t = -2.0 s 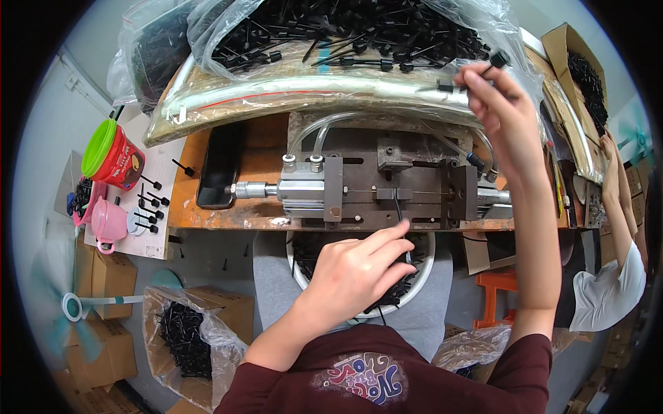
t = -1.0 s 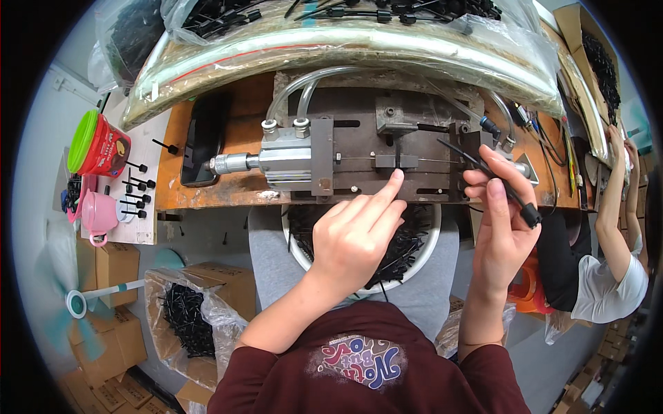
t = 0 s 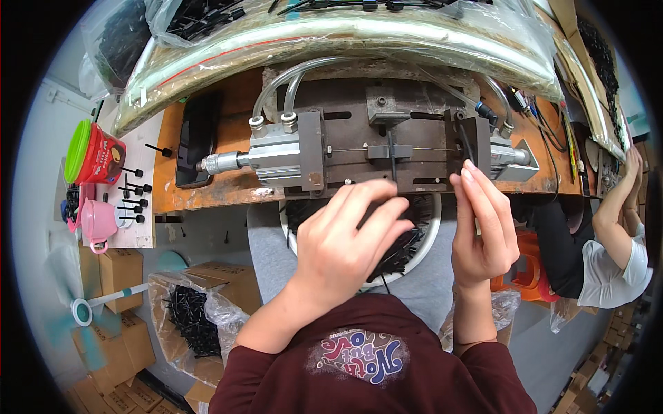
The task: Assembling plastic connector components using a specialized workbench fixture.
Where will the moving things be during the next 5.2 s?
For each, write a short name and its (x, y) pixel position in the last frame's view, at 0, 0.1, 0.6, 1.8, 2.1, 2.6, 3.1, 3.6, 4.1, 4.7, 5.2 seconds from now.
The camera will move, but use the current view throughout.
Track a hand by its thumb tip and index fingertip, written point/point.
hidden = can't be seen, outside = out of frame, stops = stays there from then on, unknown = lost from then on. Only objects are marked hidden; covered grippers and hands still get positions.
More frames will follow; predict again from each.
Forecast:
black plastic connector pin: (393, 161) (390, 147) (391, 143) hidden hidden hidden hidden hidden hidden hidden hidden
black plastic connector pin: (469, 153) (472, 156) (488, 193) (390, 169) hidden hidden hidden hidden hidden hidden hidden
black plastic connector pin: hidden hidden hidden hidden hidden hidden hidden (420, 201) (389, 148) (392, 142) hidden
black plastic connector pin: hidden hidden hidden hidden hidden hidden hidden (444, 201) (425, 232) (452, 231) (423, 253)
black plastic connector pin: hidden hidden hidden hidden hidden hidden hidden hidden (447, 216) (464, 241) (432, 238)
black plastic connector pin: hidden hidden hidden hidden hidden hidden outside (440, 184) (456, 221) (473, 233) (455, 232)
left hand: (402, 228)/(398, 205) (400, 219)/(396, 197) (394, 209)/(392, 189) (395, 282)/(397, 255) (399, 298)/(409, 272) (396, 301)/(407, 276) (382, 262)/(384, 235) (388, 237)/(410, 208) (387, 230)/(391, 203) (393, 209)/(392, 189) (415, 267)/(421, 238)
right hand: (459, 185)/(465, 171) (455, 189)/(464, 175) (456, 212)/(486, 186) (407, 150)/(415, 116) outside outside outside (413, 208)/(409, 200) (438, 213)/(442, 204) (475, 228)/(476, 220) (453, 225)/(443, 206)

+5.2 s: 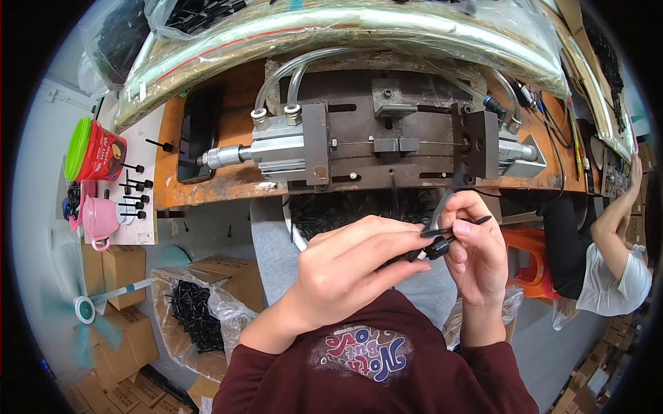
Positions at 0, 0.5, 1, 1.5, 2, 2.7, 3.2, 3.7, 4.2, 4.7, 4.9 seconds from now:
black plastic connector pin: (431, 249) (401, 155) (397, 139) (397, 146) hidden hidden hidden hidden hidden hidden hidden
black plastic connector pin: (439, 234) (468, 213) (458, 210) (456, 227) (404, 165) (397, 135) hidden hidden hidden hidden hidden
black plastic connector pin: (461, 228) (482, 220) (478, 215) (480, 222) (487, 206) (461, 190) (400, 129) (398, 157) hidden hidden hidden
left hand: (422, 264)/(429, 234) (400, 209)/(399, 192) (401, 209)/(401, 187) (414, 216)/(411, 188) (398, 230)/(409, 205) (396, 204)/(399, 183) (385, 293)/(389, 282) (345, 278)/(348, 234) (369, 256)/(373, 214) (347, 243)/(334, 207) (259, 237)/(251, 215)
right hand: (460, 221)/(450, 202) (489, 215)/(494, 186) (486, 216)/(488, 196) (479, 213)/(484, 204) (495, 208)/(492, 184) (445, 231)/(460, 210) (409, 200)/(406, 185) (418, 258)/(411, 240) (389, 245)/(376, 211) (395, 234)/(394, 193) (417, 245)/(424, 207)

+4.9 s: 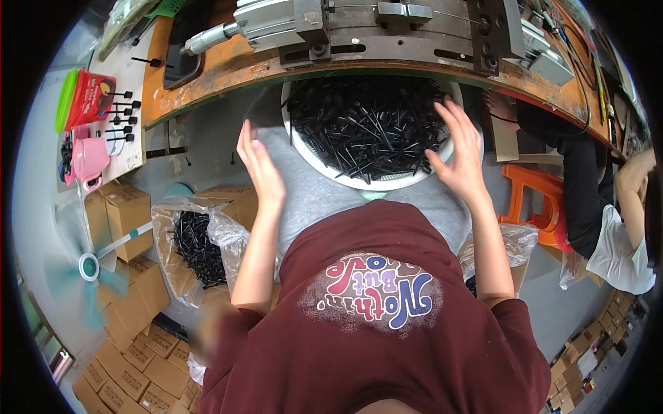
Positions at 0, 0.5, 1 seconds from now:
left hand: (254, 141)/(246, 122) (267, 107)/(283, 104) (276, 97)/(282, 88)
right hand: (432, 153)/(440, 107) (459, 131)/(465, 122) (445, 96)/(445, 98)

